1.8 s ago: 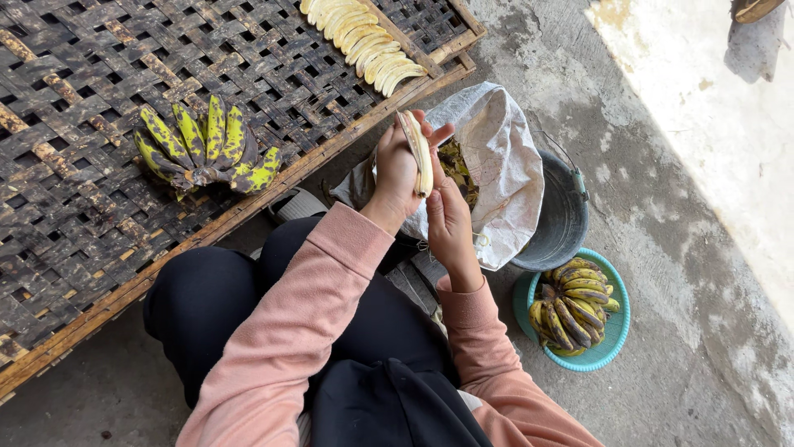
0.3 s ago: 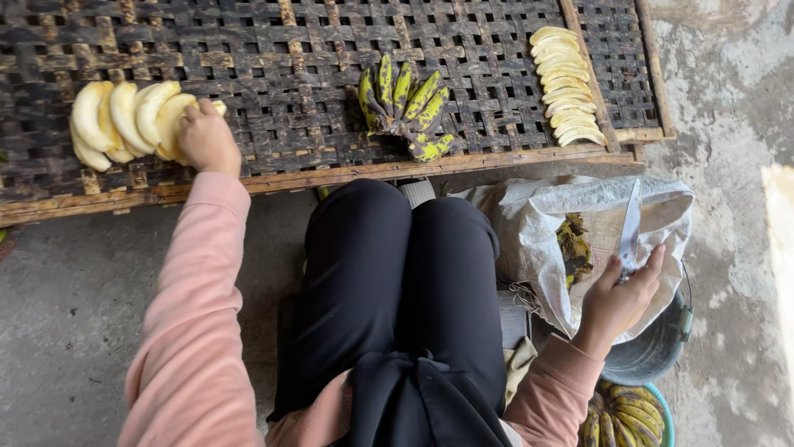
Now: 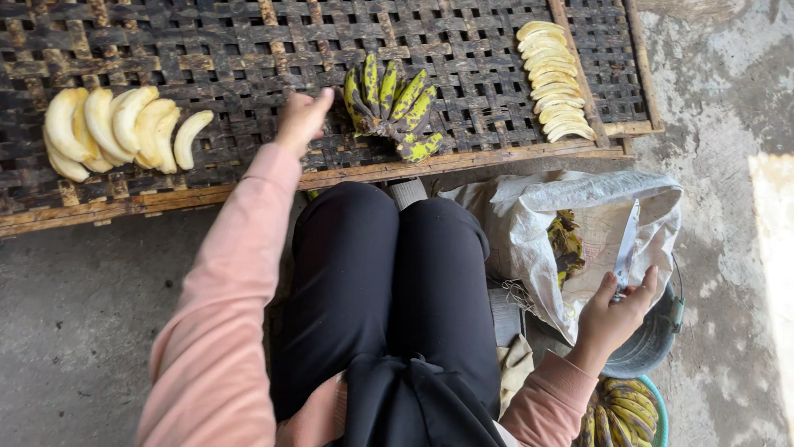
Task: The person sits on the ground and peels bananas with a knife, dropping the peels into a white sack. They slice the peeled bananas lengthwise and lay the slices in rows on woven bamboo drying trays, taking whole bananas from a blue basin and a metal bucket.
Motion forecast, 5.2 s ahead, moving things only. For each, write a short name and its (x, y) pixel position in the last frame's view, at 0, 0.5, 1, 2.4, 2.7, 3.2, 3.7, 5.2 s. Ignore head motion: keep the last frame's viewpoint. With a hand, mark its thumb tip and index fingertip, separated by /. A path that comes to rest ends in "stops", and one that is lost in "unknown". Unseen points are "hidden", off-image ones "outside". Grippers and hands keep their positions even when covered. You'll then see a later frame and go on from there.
kitchen knife: (627, 248) (668, 286) (697, 336) (658, 271) (643, 263) (671, 255) (639, 229) (724, 256)
small banana: (422, 148) (423, 132) (454, 120) (616, 237) (636, 228) (603, 201) (607, 213) (617, 185)
left hand: (334, 88)/(318, 118) (428, 156)/(447, 137) (449, 138)/(444, 100) (605, 239)/(636, 241) (625, 247)/(656, 213) (596, 187)/(608, 183) (608, 205)/(619, 205) (606, 180)/(614, 168)
right hand: (610, 276)/(658, 269) (647, 309)/(696, 311) (671, 357)/(719, 364) (664, 294)/(636, 265) (651, 281)/(622, 262) (618, 264)/(651, 249) (604, 258)/(618, 247) (661, 261)/(670, 259)

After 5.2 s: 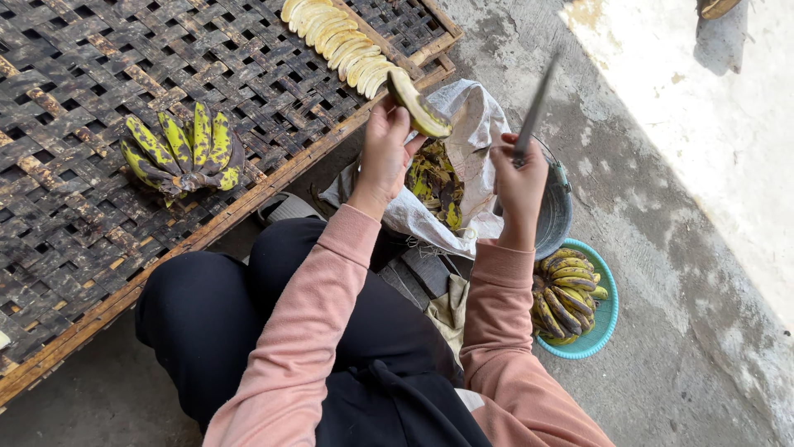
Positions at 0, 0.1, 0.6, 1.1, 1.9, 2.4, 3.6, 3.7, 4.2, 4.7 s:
kitchen knife: (532, 114) (517, 112) (472, 101) (510, 98) (463, 124) (464, 116) (514, 119) (514, 127) (492, 129) (527, 144)
small banana: (417, 106) (426, 115) (440, 119) (432, 125) (431, 135) (429, 129) (442, 162) (440, 156) (445, 143) (402, 119)
left hand: (406, 106)/(410, 91) (419, 114)/(420, 100) (450, 138)/(439, 115) (420, 123)/(428, 107) (432, 135)/(432, 115) (436, 135)/(424, 117) (453, 174)/(460, 153) (451, 168)/(458, 148) (453, 159)/(443, 139) (404, 112)/(410, 107)
right hand: (495, 146)/(502, 139) (486, 147)/(496, 129) (458, 131)/(462, 122) (475, 131)/(475, 120) (451, 161)/(454, 162) (447, 160)/(454, 151) (490, 155)/(487, 158) (490, 155)/(489, 155) (462, 161)/(466, 146) (494, 157)/(492, 156)

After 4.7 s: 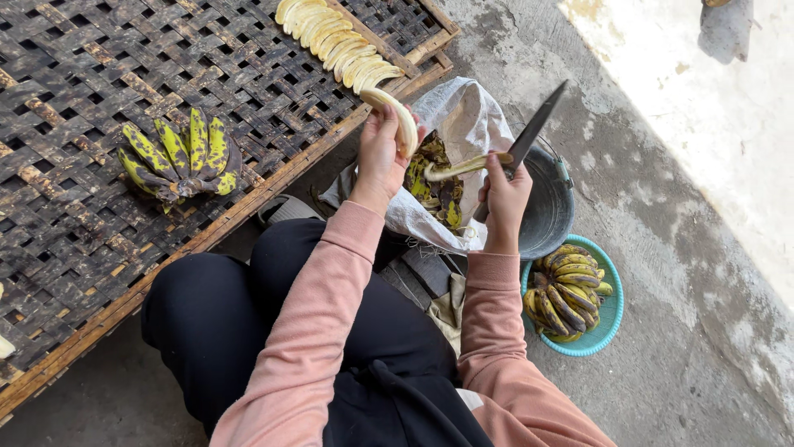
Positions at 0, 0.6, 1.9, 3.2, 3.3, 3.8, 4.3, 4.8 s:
kitchen knife: (525, 140) (479, 159) (378, 150) (356, 73) (353, 67) (424, 154) (478, 158) (473, 143)
small banana: (397, 118) (414, 125) (384, 139) (376, 114) (359, 106) outside outside outside
small banana: (140, 175) (140, 175) (140, 175) (140, 175) (140, 175) (140, 175) (129, 175) (299, 41)
left hand: (398, 111)/(405, 106) (394, 101)/(402, 89) (353, 99)/(376, 100) (406, 100)/(411, 81) (380, 88)/(381, 65) outside (192, 159)/(176, 152) (323, 60)/(297, 28)
right hand: (491, 154)/(490, 153) (493, 171)/(475, 148) (406, 186)/(401, 147) (401, 137)/(399, 96) (389, 124)/(398, 64) (432, 180)/(447, 144) (479, 191)/(502, 161) (481, 182)/(507, 143)

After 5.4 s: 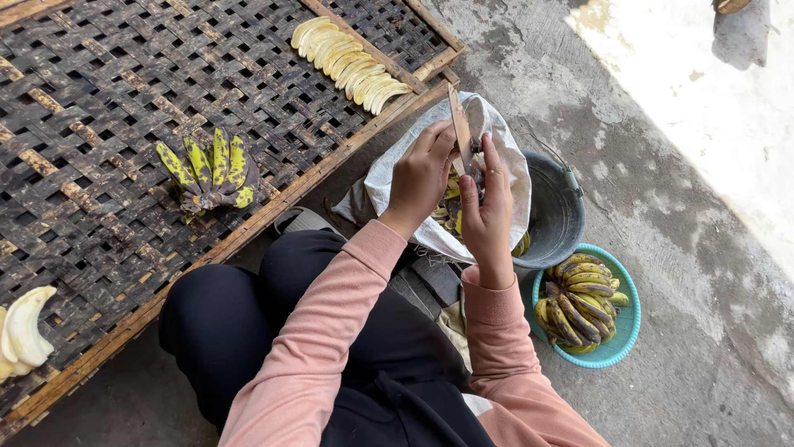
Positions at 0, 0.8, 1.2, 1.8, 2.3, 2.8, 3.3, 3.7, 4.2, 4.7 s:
kitchen knife: (460, 130) (489, 178) (502, 151) (596, 103) (506, 119) (492, 129) (593, 117) (433, 180) (395, 167) (401, 146)
small banana: (457, 147) (400, 110) (435, 141) (461, 154) (459, 158) (437, 150) (433, 158) (393, 142) (381, 140) (409, 157)
left hand: (456, 150)/(456, 126) (400, 108)/(385, 81) (436, 137)/(426, 128) (453, 150)/(468, 146) (450, 145)/(461, 157) (444, 143)/(428, 133) (455, 163)/(454, 130) (369, 108)/(389, 99) (346, 107)/(371, 103) (396, 128)/(409, 124)
right hand: (465, 177)/(489, 138) (503, 174)/(479, 175) (459, 188)/(483, 161) (550, 135)/(550, 134) (477, 149)/(472, 146) (458, 170)/(462, 163) (538, 141)/(537, 141) (450, 204)/(446, 171) (416, 202)/(412, 169) (425, 179)/(418, 151)

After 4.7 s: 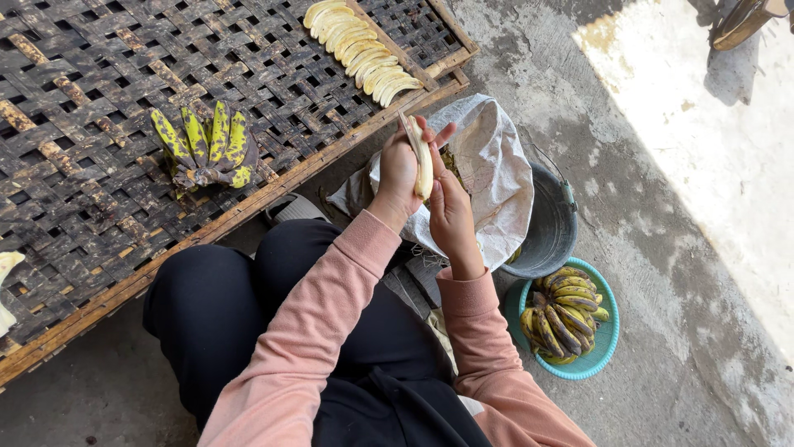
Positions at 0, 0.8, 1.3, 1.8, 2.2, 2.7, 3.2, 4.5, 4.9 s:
kitchen knife: (412, 145) (452, 124) (477, 150) (476, 161) (474, 131) (497, 152) (482, 187) (514, 129) (524, 132)
small banana: (421, 158) (82, 124) (62, 252) stops
small banana: (170, 137) (170, 137) (163, 126) (176, 89) (454, 127) (474, 163) (413, 119) (457, 159) (453, 159)
left hand: (408, 125)/(422, 123) (123, 132)/(90, 116) (210, 149)/(166, 124) (201, 98)/(174, 74) (445, 136)/(463, 110) (467, 162)/(476, 142) (415, 119)/(398, 91) (441, 140)/(454, 145) (453, 167)/(465, 135)
right hand: (433, 182)/(429, 152) (457, 154)/(484, 113) (480, 183)/(508, 154) (478, 191)/(505, 163) (473, 178)/(502, 136) (510, 166)/(475, 170) (486, 190)/(488, 180) (472, 151)/(466, 149) (483, 151)/(482, 147)

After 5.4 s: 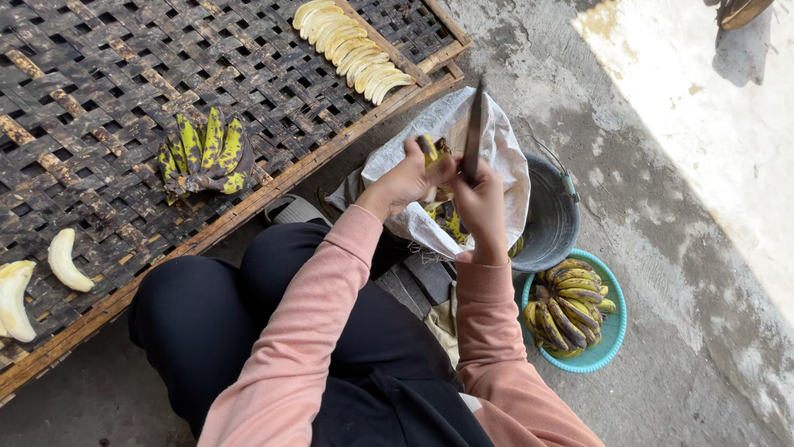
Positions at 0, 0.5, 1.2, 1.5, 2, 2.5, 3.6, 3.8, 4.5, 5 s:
kitchen knife: (474, 134) (473, 159) (389, 167) (389, 150) (386, 142) (428, 109) (473, 172) (474, 178) (500, 108) (499, 106)
small banana: (433, 156) (401, 152) (378, 142) (393, 153) (383, 143) (65, 142) (25, 259) stops
small banana: (167, 164) (167, 164) (167, 164) (167, 164) (167, 164) (167, 164) (178, 160) (201, 123) (477, 104) (469, 131)
bunch of spotted green bananas: (206, 155) (206, 155) (206, 155) (206, 155) (206, 155) (206, 155) (206, 155) (227, 149) (215, 158) (215, 158)
left hand: (455, 163)/(439, 145) (386, 105)/(404, 110) (347, 108)/(370, 107) (374, 117)/(393, 118) (361, 111)/(391, 107) (121, 141)/(80, 129) (235, 155)/(180, 129) (242, 147)/(207, 116) (472, 111)/(481, 73) (462, 141)/(478, 116)
right hand: (450, 171)/(451, 161) (483, 171)/(481, 139) (409, 197)/(403, 165) (410, 188)/(407, 157) (400, 162)/(398, 124) (436, 142)/(457, 96) (472, 199)/(496, 174) (472, 203)/(497, 178) (491, 156)/(521, 112) (494, 150)/(487, 132)

